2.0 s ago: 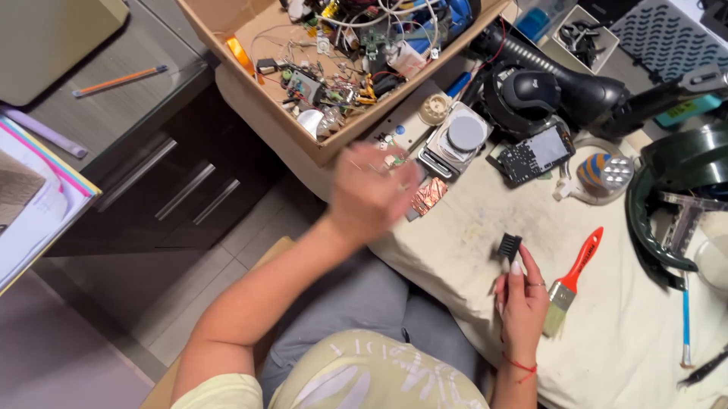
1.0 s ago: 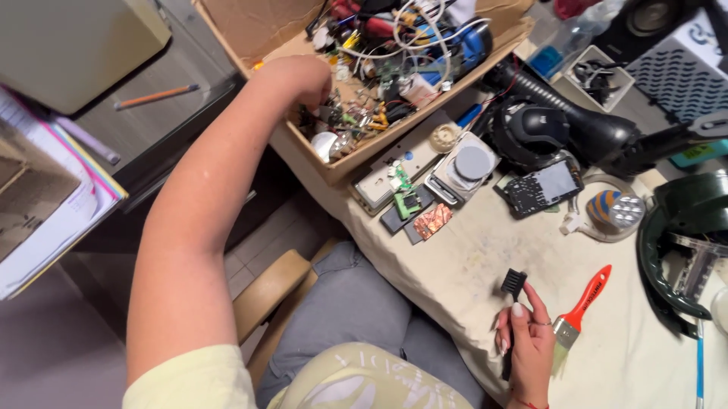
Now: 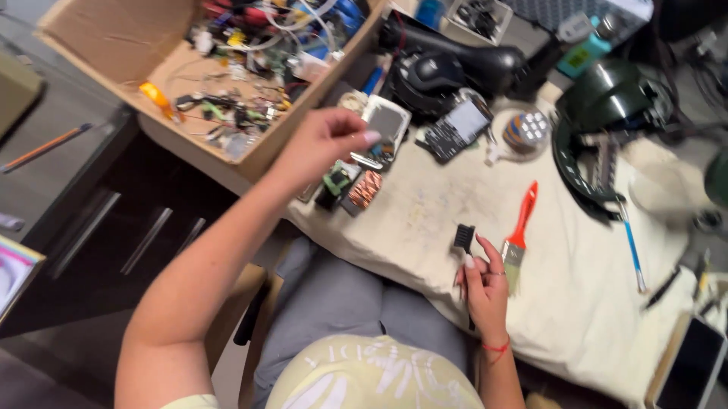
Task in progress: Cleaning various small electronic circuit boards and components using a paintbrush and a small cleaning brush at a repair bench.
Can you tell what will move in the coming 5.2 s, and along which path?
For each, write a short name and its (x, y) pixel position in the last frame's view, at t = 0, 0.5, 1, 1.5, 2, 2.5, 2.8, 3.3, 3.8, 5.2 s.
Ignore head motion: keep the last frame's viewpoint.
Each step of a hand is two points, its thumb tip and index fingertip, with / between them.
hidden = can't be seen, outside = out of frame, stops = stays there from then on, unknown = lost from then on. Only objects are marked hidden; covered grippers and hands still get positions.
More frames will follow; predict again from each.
small black cleaning brush: (464, 257) (473, 261) (473, 260) (469, 258) (445, 252) (443, 252) (450, 256) (453, 254) (437, 237) (470, 236)
small square green circuit board: (384, 151) (417, 211) (417, 203) (436, 248) (433, 249) (432, 247) (431, 247) (428, 236) (422, 232) (437, 231)
thin gray metal plate: (386, 122) (426, 193) (425, 190) (417, 195) stops
left hand: (377, 136)/(370, 142) (415, 198)/(410, 197) (420, 214)/(415, 178) (432, 261)/(445, 218) (426, 257)/(435, 223) (425, 255)/(433, 227) (426, 255)/(431, 229) (411, 231)/(421, 219) (427, 242)/(420, 217) (421, 226)/(421, 222)
right hand: (471, 263)/(477, 237) (480, 266)/(488, 244) (480, 265)/(486, 244) (471, 265)/(470, 240) (449, 266)/(444, 237) (448, 267)/(445, 239) (453, 273)/(451, 244) (452, 267)/(453, 237) (446, 251)/(436, 225) (471, 245)/(476, 217)

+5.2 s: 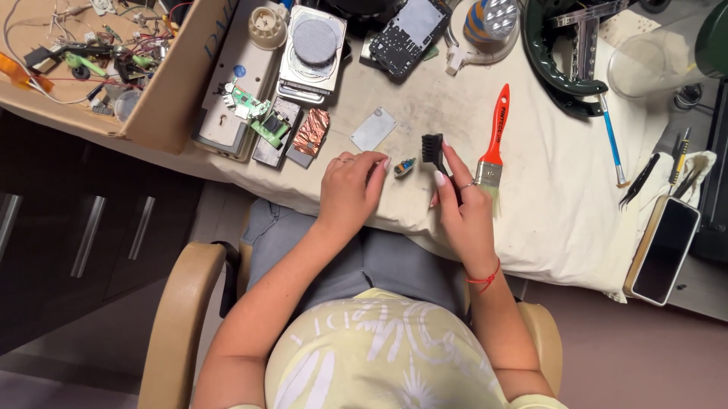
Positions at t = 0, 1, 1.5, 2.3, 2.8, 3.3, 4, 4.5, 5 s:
small black cleaning brush: (440, 167) (435, 169) (422, 169) (447, 168) (449, 168) (449, 167) (436, 164) (441, 166) (443, 174)
small square green circuit board: (404, 167) (391, 161) (387, 164) (393, 170) stops
left hand: (384, 165)/(384, 160) (399, 173)/(397, 140) (395, 180)/(400, 150) (401, 187)/(406, 153) (398, 190)/(406, 156) stops
right hand: (443, 178)/(444, 144) (442, 172)/(431, 184) (426, 167)/(432, 181) (409, 161)/(439, 176) (408, 163)/(436, 178) (414, 167)/(438, 177) (414, 167)/(431, 175) (420, 173)/(439, 178) (412, 185)/(431, 188)

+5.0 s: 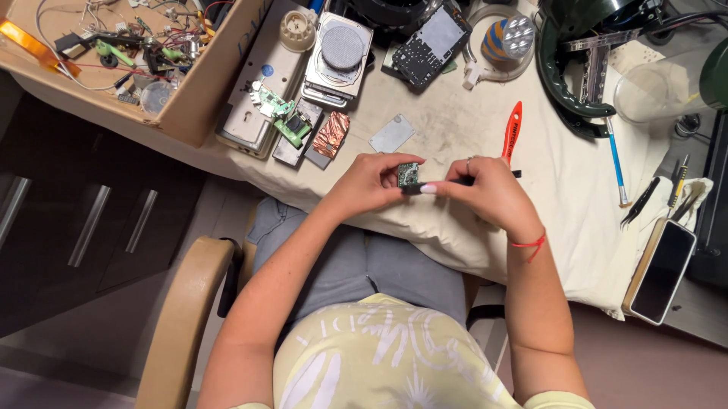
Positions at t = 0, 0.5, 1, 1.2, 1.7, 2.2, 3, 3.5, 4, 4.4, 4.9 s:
small black cleaning brush: (457, 182) (455, 180) (459, 177) (456, 180) (453, 177) (460, 178) (462, 173) (458, 177) (547, 171) stops
orange-handled paintbrush: (508, 149) (508, 149) (508, 149) (508, 149) (508, 149) (508, 149) (508, 149) (508, 149) (508, 149) (508, 149) (488, 97)
small square green circuit board: (407, 175) (406, 173) (406, 173) (407, 173) (405, 171) (405, 172) (408, 177) (409, 175) (400, 165) (398, 161) (395, 157)
left hand: (408, 195)/(419, 161) (410, 195)/(418, 160) (410, 194)/(419, 162) (410, 195)/(418, 162) (411, 194)/(416, 160) (406, 193)/(418, 159) (412, 193)/(419, 163) (412, 194)/(419, 162) (413, 186)/(419, 158) (408, 184)/(412, 148) (403, 178)/(408, 142)
right hand: (427, 191)/(445, 195) (424, 187)/(443, 191) (434, 183)/(449, 189) (426, 186)/(441, 190) (425, 181)/(440, 187) (425, 182)/(450, 187) (428, 173)/(452, 181) (425, 181)/(446, 182) (534, 171)/(547, 166) (472, 190)/(510, 190) (433, 130)/(434, 121)

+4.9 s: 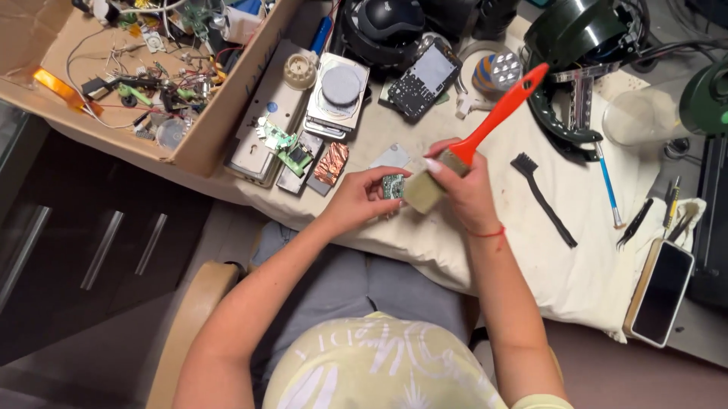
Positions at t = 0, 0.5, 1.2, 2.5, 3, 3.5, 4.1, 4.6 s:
orange-handled paintbrush: (470, 143) (459, 139) (461, 139) (471, 163) (439, 177) (448, 165) (438, 174) (439, 165)
small square green circuit board: (394, 186) (387, 187) (385, 190) (384, 191) (381, 187) (381, 189) (380, 193) (385, 196)
left hand: (402, 206)/(406, 172) (398, 204)/(402, 168) (389, 209)/(400, 171) (390, 210)/(389, 176) (387, 205)/(391, 175) (392, 204)/(392, 174) (387, 208)/(390, 175) (389, 209)/(390, 179)
right hand: (428, 162)/(430, 153) (399, 164)/(406, 159) (393, 173)/(399, 162) (409, 163)/(417, 159) (385, 194)/(392, 189) (390, 176)/(398, 162) (387, 188)/(389, 181) (396, 183)/(398, 179)

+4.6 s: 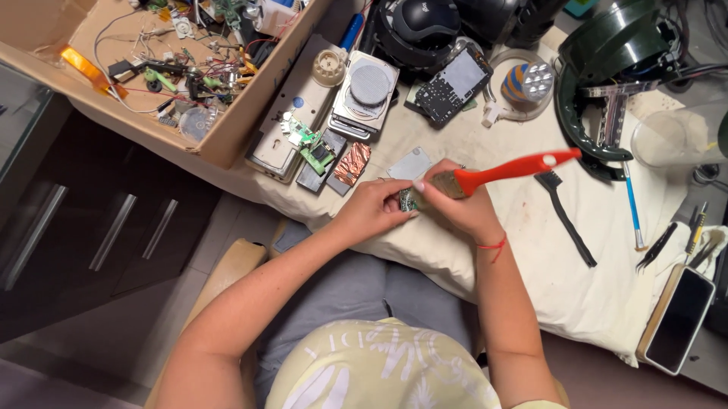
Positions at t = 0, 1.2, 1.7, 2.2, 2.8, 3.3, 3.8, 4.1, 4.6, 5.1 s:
orange-handled paintbrush: (481, 177) (470, 190) (471, 185) (472, 184) (477, 192) (474, 199) (475, 202) (487, 194) (534, 188) (518, 187)
small square green circuit board: (407, 200) (396, 201) (401, 199) (399, 196) (400, 197) (401, 200) (403, 200) (406, 195) (411, 184) (399, 167)
left hand: (410, 214)/(414, 183) (406, 214)/(414, 184) (408, 213)/(414, 186) (403, 212)/(412, 181) (402, 210)/(411, 186) (402, 214)/(409, 190) (407, 214)/(410, 187) (408, 210)/(410, 181) (407, 182)/(417, 186) (387, 160)/(415, 170)
right hand: (421, 188)/(423, 184) (401, 195)/(405, 191) (408, 193)/(411, 190) (410, 197)/(412, 193) (408, 186)/(411, 185) (408, 185)/(411, 185) (411, 185)/(414, 184) (417, 177)/(420, 177) (463, 154)/(467, 159) (439, 168)/(445, 165)

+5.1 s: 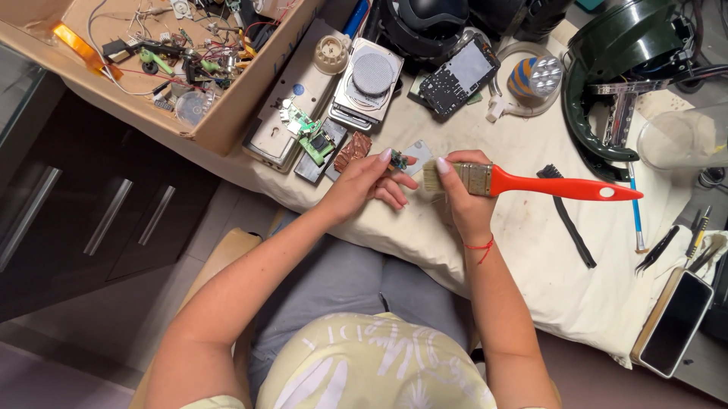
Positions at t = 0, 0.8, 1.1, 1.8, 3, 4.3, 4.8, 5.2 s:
orange-handled paintbrush: (520, 183) (499, 185) (498, 187) (492, 181) (512, 179) (496, 175) (498, 177) (498, 181)
small square green circuit board: (399, 160) (406, 167) (404, 167) (402, 176) (410, 179) (407, 171) (413, 183) (410, 186)
left hand: (387, 153)/(415, 163) (398, 171)/(413, 157) (400, 177)/(413, 161) (406, 191)/(414, 154) (407, 195)/(412, 162) (407, 188)/(414, 151) (407, 199)/(418, 165) (408, 200)/(415, 166)
right hand: (439, 161)/(446, 159) (446, 157)/(446, 149) (448, 157)/(448, 152) (432, 175)/(430, 173) (456, 168)/(450, 164) (437, 171)/(434, 167) (443, 185)/(439, 185) (440, 177)/(438, 178)

